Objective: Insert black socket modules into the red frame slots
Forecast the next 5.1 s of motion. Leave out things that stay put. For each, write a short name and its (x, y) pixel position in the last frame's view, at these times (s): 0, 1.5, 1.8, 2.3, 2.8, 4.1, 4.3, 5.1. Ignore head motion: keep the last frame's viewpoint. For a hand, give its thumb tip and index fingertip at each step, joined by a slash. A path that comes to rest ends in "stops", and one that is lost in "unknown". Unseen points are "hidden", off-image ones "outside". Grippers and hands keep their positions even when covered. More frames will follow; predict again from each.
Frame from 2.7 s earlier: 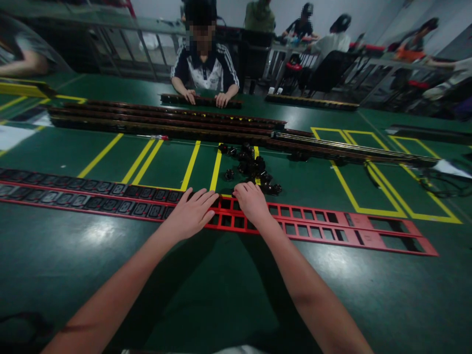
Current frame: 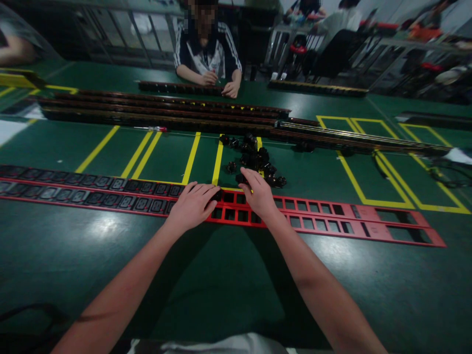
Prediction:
black socket module: (241, 178) (250, 176) (250, 175) (251, 175) (242, 182) (245, 180) (242, 185) (222, 207)
left hand: (215, 200)/(220, 188) (216, 203)/(226, 196) (217, 203)/(225, 195) (216, 203)/(225, 195) (216, 203)/(225, 194) (216, 203)/(225, 194) (218, 209)/(227, 201) (211, 208)/(224, 194)
right hand: (242, 182)/(236, 169) (246, 184)/(241, 179) (250, 184)/(245, 176) (247, 179)/(241, 175) (239, 183)/(235, 182) (243, 183)/(233, 175) (241, 186)/(232, 181) (220, 211)/(215, 202)

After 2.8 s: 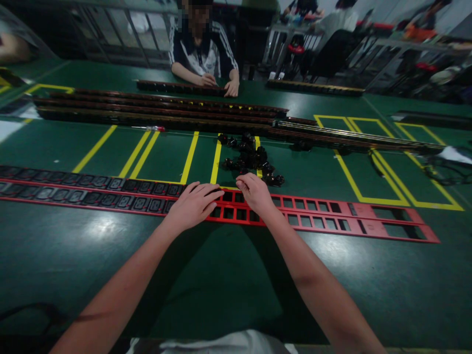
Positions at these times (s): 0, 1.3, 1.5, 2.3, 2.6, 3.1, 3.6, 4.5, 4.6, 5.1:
black socket module: (240, 181) (243, 179) (240, 183) (221, 205) (215, 207) (215, 207) (213, 210) stops
left hand: (215, 202)/(224, 193) (215, 202)/(223, 193) (217, 208)/(225, 200) (210, 207)/(223, 193) (203, 201)/(218, 188) stops
right hand: (237, 182)/(234, 181) (241, 182)/(231, 174) (239, 185)/(231, 180) (219, 210)/(213, 201) (213, 212)/(210, 206) (213, 212)/(214, 208) (212, 217)/(211, 212) stops

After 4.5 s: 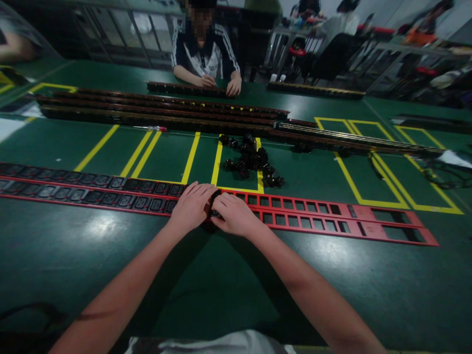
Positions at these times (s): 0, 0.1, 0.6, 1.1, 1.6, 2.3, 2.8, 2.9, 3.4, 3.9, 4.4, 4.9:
black socket module: (242, 174) (242, 174) (242, 174) (242, 174) (242, 174) (242, 174) (243, 182) (244, 181) (244, 183) (246, 180) (244, 187) (236, 197)
left hand: (205, 201)/(218, 189) (205, 201)/(218, 189) (205, 200)/(218, 189) (206, 200)/(218, 189) (212, 200)/(220, 190) (222, 209)/(229, 193) (222, 209)/(227, 197) (222, 208)/(227, 196) (223, 208)/(226, 195) (222, 208)/(226, 196) (223, 208)/(226, 197) (222, 208)/(224, 201)
right hand: (212, 216)/(214, 213) (213, 216)/(214, 214) (211, 218)/(213, 214) (214, 217)/(215, 215) (213, 213)/(216, 214) (242, 186)/(238, 175) (243, 184)/(239, 181) (245, 183)/(240, 180) (247, 183)/(239, 180) (245, 183)/(241, 175) (241, 190)/(237, 181) (232, 202)/(229, 191)

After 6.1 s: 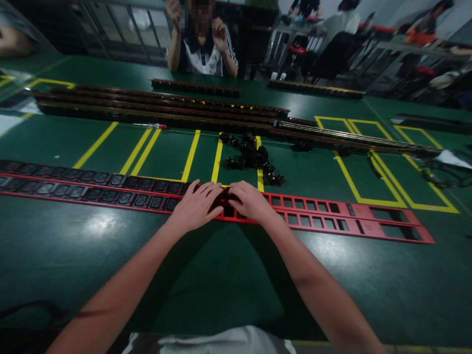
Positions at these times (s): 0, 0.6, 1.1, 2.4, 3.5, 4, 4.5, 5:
black socket module: hidden hidden (258, 176) (258, 189) (243, 195) (238, 207) (231, 206) (228, 211)
left hand: (222, 206)/(224, 191) (222, 206)/(226, 190) (227, 208)/(233, 192) (232, 206)/(237, 201) (229, 206)/(236, 202) (228, 208)/(235, 201) (224, 201)/(239, 191) (223, 203)/(240, 191)
right hand: (230, 199)/(226, 195) (228, 198)/(227, 197) (249, 183)/(248, 180) (255, 188)/(251, 185) (246, 196)/(242, 194) (236, 213)/(234, 201) (230, 213)/(232, 211) (226, 217)/(228, 214)

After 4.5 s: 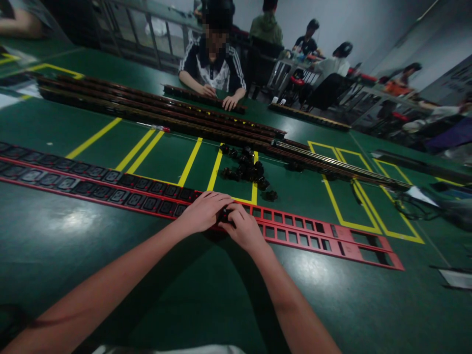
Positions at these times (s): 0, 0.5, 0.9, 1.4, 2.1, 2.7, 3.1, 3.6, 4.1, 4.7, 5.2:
black socket module: (270, 196) (270, 196) (270, 196) (270, 196) (270, 196) (267, 196) (261, 202) (252, 200) (250, 205) (249, 208) (251, 211)
left hand: (218, 210)/(234, 202) (217, 211)/(234, 202) (217, 209)/(234, 201) (220, 209)/(234, 203) (224, 211)/(233, 208) (229, 214)/(232, 208) stops
right hand: (222, 222)/(225, 221) (218, 226)/(221, 223) (220, 225)/(222, 223) (220, 225)/(221, 223) (223, 222)/(223, 226) (260, 201)/(258, 195) (259, 202)/(257, 197) (251, 203)/(246, 192) (248, 205)/(246, 201) (243, 208)/(243, 202) (247, 210)/(244, 210)

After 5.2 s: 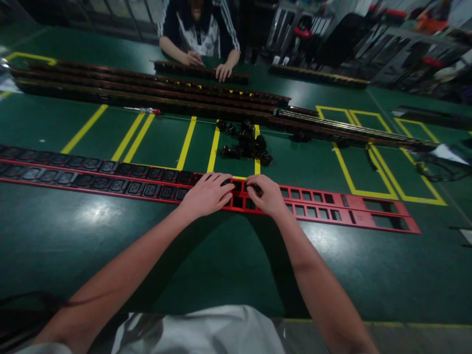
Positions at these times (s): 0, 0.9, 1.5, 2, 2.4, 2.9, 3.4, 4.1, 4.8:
black socket module: (254, 188) (240, 182) (237, 185) (235, 186) (236, 189) hidden hidden hidden hidden
black socket module: (265, 158) (265, 158) (265, 158) (265, 158) (265, 158) (265, 158) (265, 158) (264, 162) (257, 177)
left hand: (231, 193)/(233, 188) (231, 192)/(231, 190) (229, 191)/(233, 179) (228, 190)/(233, 178) (231, 194)/(238, 180) stops
right hand: (250, 187)/(247, 187) (240, 188)/(236, 174) (238, 188)/(235, 181) (237, 188)/(232, 183) (244, 182)/(241, 181) (270, 175)/(276, 165) (273, 175)/(272, 174) (264, 168)/(267, 155) (257, 178)/(253, 173)

